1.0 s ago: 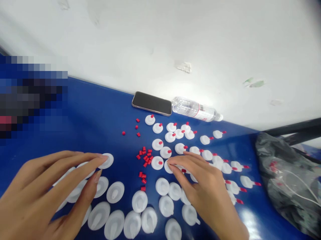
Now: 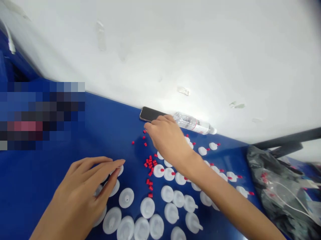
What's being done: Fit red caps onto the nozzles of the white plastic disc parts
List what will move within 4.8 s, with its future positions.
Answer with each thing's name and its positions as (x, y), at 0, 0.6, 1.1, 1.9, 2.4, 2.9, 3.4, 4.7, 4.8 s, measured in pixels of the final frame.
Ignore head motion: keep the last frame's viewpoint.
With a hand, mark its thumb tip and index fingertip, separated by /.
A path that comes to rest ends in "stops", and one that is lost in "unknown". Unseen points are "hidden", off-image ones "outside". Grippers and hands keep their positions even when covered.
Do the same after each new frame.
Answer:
white plastic nozzle disc: hidden (92, 187) (113, 178) (122, 193) (123, 181) (156, 143) (152, 141) stops
small red cap: (145, 131) (145, 147) (144, 173) (127, 204) (131, 179) (145, 155) (154, 138) stops
small red cap: hidden hidden hidden hidden hidden hidden (156, 156) (131, 187) (132, 188)
left hand: (116, 174)/(125, 164) (106, 175)/(116, 173) (119, 179)/(123, 153) (113, 196)/(124, 177) (120, 184)/(128, 160) (111, 178)/(120, 170) (113, 181)/(126, 176) (125, 185)/(129, 174) (126, 186)/(129, 173)
right hand: (159, 133)/(152, 138) (154, 138)/(149, 142) (142, 173)/(141, 177) outside/(112, 177) (130, 184)/(125, 178) (161, 142)/(156, 146) (162, 155)/(161, 163) (129, 187)/(126, 190) (128, 187)/(126, 191)

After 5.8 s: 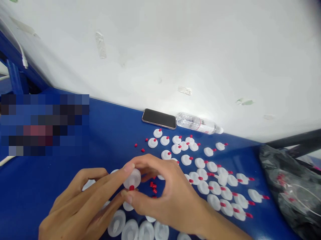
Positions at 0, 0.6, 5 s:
white plastic nozzle disc: (132, 179) (155, 152) hidden
left hand: (113, 191)/(126, 172) (117, 175)/(127, 163) (115, 186)/(119, 158)
right hand: (123, 199)/(121, 171) (161, 151)/(155, 153) (128, 177)/(125, 182)

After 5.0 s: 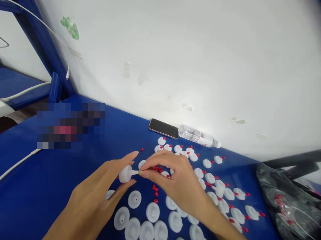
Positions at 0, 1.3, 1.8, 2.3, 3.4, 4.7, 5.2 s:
white plastic nozzle disc: (126, 174) (146, 164) (157, 156) (156, 153) stops
white plastic nozzle disc: hidden (101, 176) (101, 176) (104, 164) (122, 179) (124, 171) (124, 171)
small red cap: hidden hidden hidden hidden (135, 175) (123, 169) (123, 169)
left hand: (130, 177)/(134, 155) (121, 181)/(132, 164) unknown
right hand: (141, 171)/(139, 174) (145, 175)/(145, 155) (158, 155)/(153, 154) (155, 152)/(150, 150) (130, 185)/(133, 176) (166, 173)/(159, 177) (177, 189)/(162, 190)

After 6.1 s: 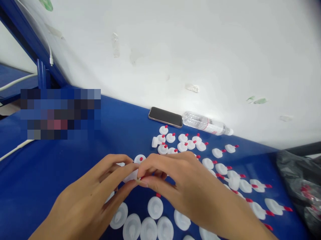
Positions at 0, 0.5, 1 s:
white plastic nozzle disc: (131, 176) (129, 173) (129, 170)
right hand: (140, 177)/(135, 184) (139, 182)/(130, 176) (135, 181)/(135, 180)

